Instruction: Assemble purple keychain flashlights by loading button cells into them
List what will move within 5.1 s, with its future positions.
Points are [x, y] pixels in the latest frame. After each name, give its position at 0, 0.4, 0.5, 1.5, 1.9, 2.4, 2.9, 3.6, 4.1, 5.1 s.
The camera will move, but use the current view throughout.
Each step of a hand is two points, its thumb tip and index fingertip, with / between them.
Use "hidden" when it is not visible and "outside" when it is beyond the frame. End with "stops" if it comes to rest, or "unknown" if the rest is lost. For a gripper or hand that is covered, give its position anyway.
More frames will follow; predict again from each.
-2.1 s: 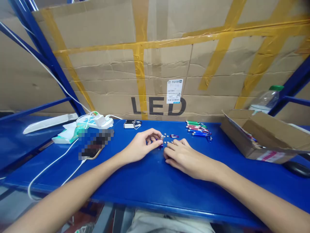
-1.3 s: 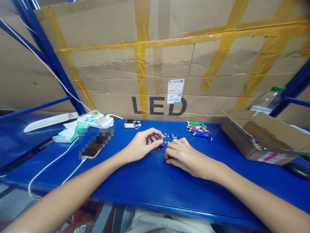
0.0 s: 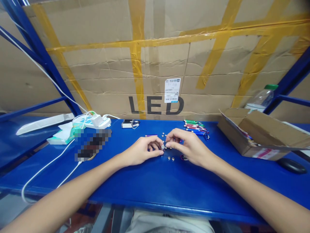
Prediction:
silver button cell: [169, 158] [169, 158] [169, 158] [169, 158] [169, 158] [169, 158] hidden hidden hidden [165, 147]
left hand: [165, 153]/[163, 148] [164, 155]/[163, 150] [164, 155]/[163, 150] [165, 158]/[163, 152] [165, 158]/[162, 153] [165, 154]/[164, 149] [163, 150]/[163, 146] [163, 151]/[162, 145] [163, 151]/[162, 146] [165, 158]/[162, 154]
right hand: [166, 143]/[168, 144] [166, 144]/[164, 141] [166, 144]/[164, 143] [163, 149]/[163, 149] [163, 150]/[164, 149] [168, 142]/[168, 142] [168, 160]/[171, 162] [170, 159]/[174, 163] [169, 163]/[171, 164] [166, 149]/[163, 150]

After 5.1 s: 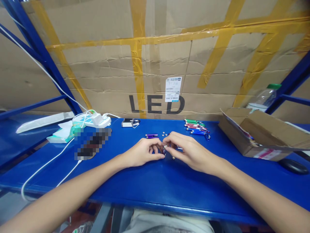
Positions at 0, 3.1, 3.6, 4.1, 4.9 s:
right hand: [167, 148]/[164, 149] [167, 152]/[169, 151] [167, 152]/[168, 151] [169, 150]/[170, 149] [175, 161]/[177, 158]

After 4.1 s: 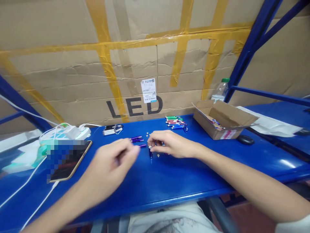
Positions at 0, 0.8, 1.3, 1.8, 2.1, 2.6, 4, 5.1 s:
purple flashlight body: [151, 153] [149, 150] [148, 151] [148, 151] [148, 151] [148, 153] [149, 152] [148, 146]
silver button cell: [158, 155] [158, 155] [155, 151] [151, 147] [151, 146] hidden hidden hidden
silver button cell: hidden hidden hidden hidden hidden hidden [161, 144] [150, 143]
left hand: [142, 152]/[139, 152] [150, 150]/[150, 148] [149, 150]/[150, 148] [150, 151]/[150, 149] [149, 151]/[151, 148] [151, 153]/[151, 151] [151, 155]/[151, 154] [148, 149]/[150, 150]
right hand: [151, 150]/[152, 149] [159, 159]/[161, 156] [154, 156]/[158, 159] [154, 151]/[158, 156] [154, 151]/[158, 155] [155, 154]/[158, 154] [165, 150]/[168, 150] [151, 141]/[153, 143]

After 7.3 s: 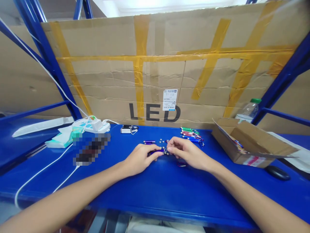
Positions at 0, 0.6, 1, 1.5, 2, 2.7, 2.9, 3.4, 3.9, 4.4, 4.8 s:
purple flashlight body: [159, 151] [160, 150] [159, 150] [158, 150] [159, 151] [158, 149] [158, 149] [157, 147] [155, 143] stops
purple end cap with carabiner: [182, 164] [176, 153] [172, 146] [168, 149] [166, 151] [167, 149] [165, 150] [167, 163] [170, 168] [164, 165] [166, 150]
left hand: [162, 152]/[161, 154] [162, 150]/[160, 156] [163, 151]/[161, 155] [162, 152]/[162, 153] [163, 154]/[163, 155] [161, 149]/[161, 153] [161, 149]/[161, 153] [163, 146]/[159, 151] [161, 143]/[158, 147] stops
right hand: [167, 149]/[170, 150] [173, 159]/[180, 162] [172, 146]/[171, 143] [169, 148]/[165, 145] [167, 149]/[166, 152] [167, 148]/[168, 154] [166, 149]/[165, 150] [164, 158]/[164, 160] [170, 159]/[165, 163] [167, 165]/[169, 169] [169, 151]/[166, 147]

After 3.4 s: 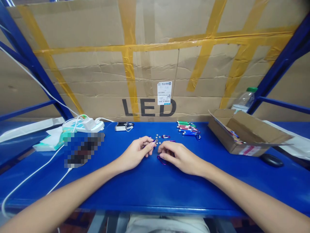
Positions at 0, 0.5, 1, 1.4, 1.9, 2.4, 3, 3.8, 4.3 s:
purple flashlight body: [152, 143] [150, 140] [150, 139] [151, 140] [153, 145] [153, 147] [154, 149] [154, 147] [152, 147]
purple end cap with carabiner: [162, 159] [166, 164] [159, 161] [161, 146] [161, 147] [162, 148] stops
left hand: [158, 142]/[155, 147] [155, 139]/[153, 143] [155, 139]/[153, 144] [155, 140]/[153, 144] [157, 146]/[156, 146] [159, 149]/[159, 147] [160, 152]/[161, 150] [159, 149]/[160, 147] [157, 148]/[158, 147]
right hand: [159, 154]/[159, 156] [166, 155]/[161, 159] [163, 161]/[165, 164] [164, 147]/[161, 143] [162, 152]/[159, 150] [162, 151]/[157, 151] [162, 150]/[159, 152] [164, 148]/[158, 145] [166, 144]/[160, 144]

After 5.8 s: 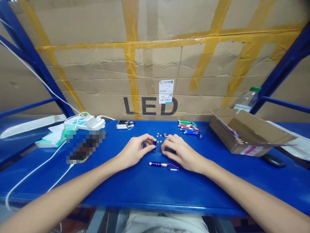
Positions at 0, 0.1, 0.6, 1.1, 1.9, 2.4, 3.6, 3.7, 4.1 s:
purple flashlight body: [154, 144] [156, 146] [158, 150] [159, 151] [159, 155] [159, 155] [157, 147] stops
left hand: [155, 146]/[156, 142] [157, 149]/[157, 144] [159, 153]/[159, 149] [160, 153]/[159, 152] [161, 156]/[161, 154] [161, 156]/[161, 154] [157, 150]/[159, 146] stops
right hand: [164, 151]/[164, 153] [165, 147]/[165, 149] [162, 146]/[164, 146] [161, 148]/[159, 144] [157, 152]/[162, 148] [157, 152]/[162, 148] [164, 146]/[159, 141] [164, 149]/[158, 145] [165, 147]/[165, 148]

